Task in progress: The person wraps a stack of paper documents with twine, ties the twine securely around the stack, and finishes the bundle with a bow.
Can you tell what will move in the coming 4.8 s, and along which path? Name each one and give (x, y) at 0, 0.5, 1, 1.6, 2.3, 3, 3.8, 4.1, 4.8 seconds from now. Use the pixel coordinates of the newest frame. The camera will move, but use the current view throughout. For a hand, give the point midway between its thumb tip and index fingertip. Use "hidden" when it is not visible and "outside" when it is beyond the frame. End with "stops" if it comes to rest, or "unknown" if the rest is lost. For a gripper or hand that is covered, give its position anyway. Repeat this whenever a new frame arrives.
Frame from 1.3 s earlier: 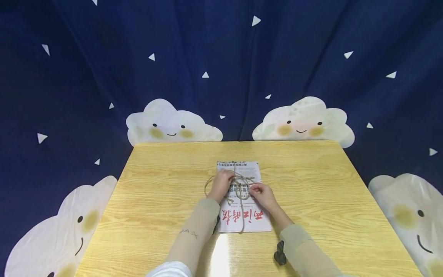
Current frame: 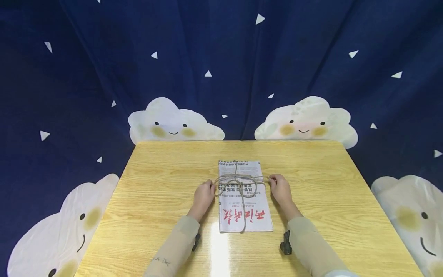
left hand: (216, 186) (204, 184) (192, 184) (188, 185) (226, 185) (219, 178) (206, 184) (204, 186) (224, 186)
right hand: (271, 178) (283, 179) (298, 182) (303, 188) (253, 186) (269, 181) (285, 187) (288, 188) (263, 186)

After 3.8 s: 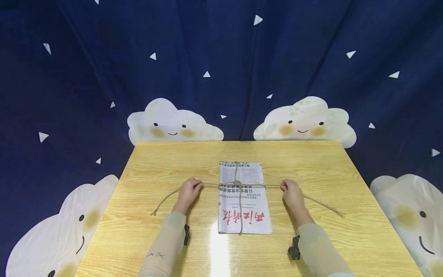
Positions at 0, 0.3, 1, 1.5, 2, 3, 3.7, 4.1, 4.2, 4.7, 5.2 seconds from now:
left hand: (205, 184) (204, 187) (223, 186) (228, 187) (225, 186) (216, 187) (222, 172) (233, 171) (235, 172) (235, 173) (236, 180)
right hand: (284, 187) (287, 188) (262, 186) (260, 190) (261, 189) (261, 187) (263, 191) (263, 191) (263, 191) (263, 191) (278, 194)

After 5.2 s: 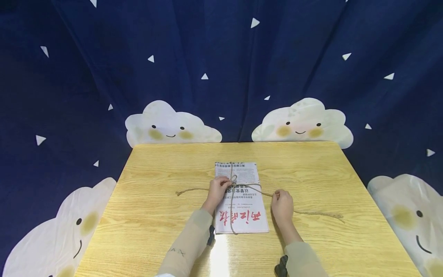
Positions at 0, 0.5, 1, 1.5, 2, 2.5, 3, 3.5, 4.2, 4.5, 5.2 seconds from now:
right hand: (276, 195) (292, 205) (289, 202) (278, 179) (251, 173) (253, 175) (258, 184) (247, 176) (247, 177) (248, 177) (247, 181)

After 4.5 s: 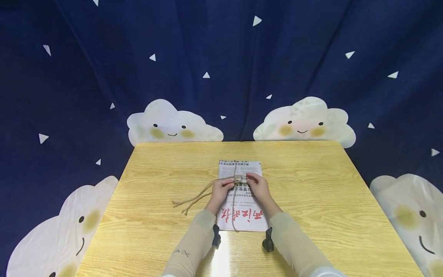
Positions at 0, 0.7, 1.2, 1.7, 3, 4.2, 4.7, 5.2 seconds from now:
left hand: (236, 181) (242, 182) (225, 178) (217, 174) (225, 189) (229, 183) (228, 188) (231, 189)

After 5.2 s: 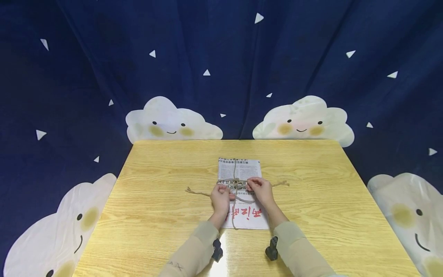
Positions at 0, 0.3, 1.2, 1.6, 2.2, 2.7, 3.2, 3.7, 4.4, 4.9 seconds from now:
tan twine: (236, 183) (236, 183) (236, 183) (238, 183) (238, 183) (240, 183) (239, 184) (239, 185) (241, 188) (242, 190)
left hand: (231, 187) (234, 190) (233, 183) (234, 185) (236, 189) (242, 184) (240, 188) (239, 187) (241, 189) (244, 189)
right hand: (250, 181) (250, 180) (251, 181) (251, 182) (252, 183) (252, 184) (252, 186) (253, 189) (250, 204) (244, 211)

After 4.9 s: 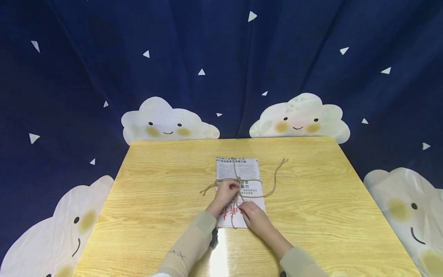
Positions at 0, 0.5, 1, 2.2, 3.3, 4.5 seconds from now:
tan twine: (239, 189) (240, 190) (241, 192) (243, 191) (235, 179) (232, 178)
left hand: (241, 187) (245, 187) (248, 192) (243, 196) (230, 178) (209, 177)
right hand: (242, 209) (241, 213) (241, 213) (243, 212) (253, 183) (261, 173)

